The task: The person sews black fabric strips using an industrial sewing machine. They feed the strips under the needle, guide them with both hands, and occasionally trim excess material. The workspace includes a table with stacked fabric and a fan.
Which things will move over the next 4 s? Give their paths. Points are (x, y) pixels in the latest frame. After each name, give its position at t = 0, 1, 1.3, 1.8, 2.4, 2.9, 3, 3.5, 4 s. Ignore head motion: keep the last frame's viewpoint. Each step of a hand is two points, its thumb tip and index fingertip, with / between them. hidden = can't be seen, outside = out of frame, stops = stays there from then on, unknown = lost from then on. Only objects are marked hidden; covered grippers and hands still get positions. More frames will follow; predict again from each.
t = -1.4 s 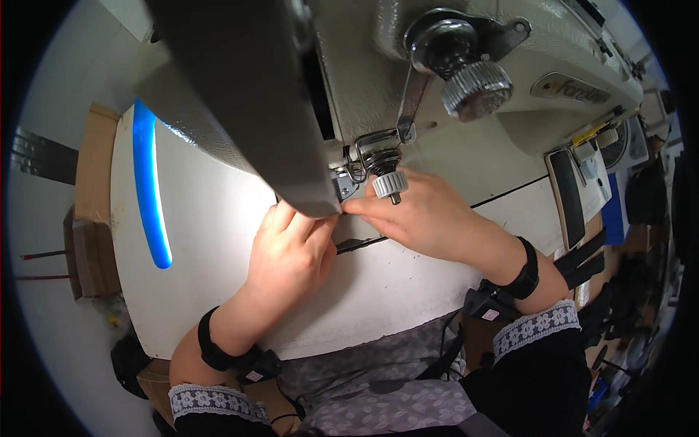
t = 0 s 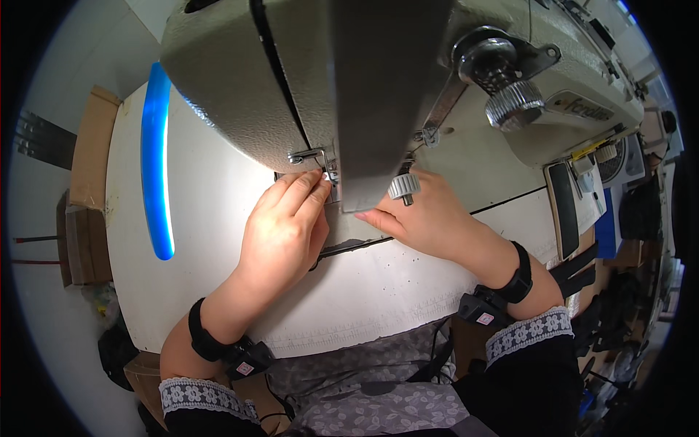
black fabric piece with strap: (282, 177) (302, 195) (302, 191) (290, 182) (287, 186) (320, 259) (324, 257) (330, 247) (331, 225)
left hand: (312, 214)/(324, 184) (314, 220)/(297, 173) (310, 213)/(294, 169) (308, 189)/(293, 165) (286, 203)/(268, 180) (337, 286)/(321, 214) (339, 284)/(320, 213) (340, 261)/(321, 192) (341, 254)/(319, 191)
right hand: (361, 216)/(377, 209) (366, 204)/(370, 196) (369, 206)/(380, 203) (370, 205)/(385, 203) (367, 213)/(384, 208) (365, 210)/(369, 198) (366, 209)/(376, 201) (364, 211)/(358, 194) (364, 208)/(386, 211)

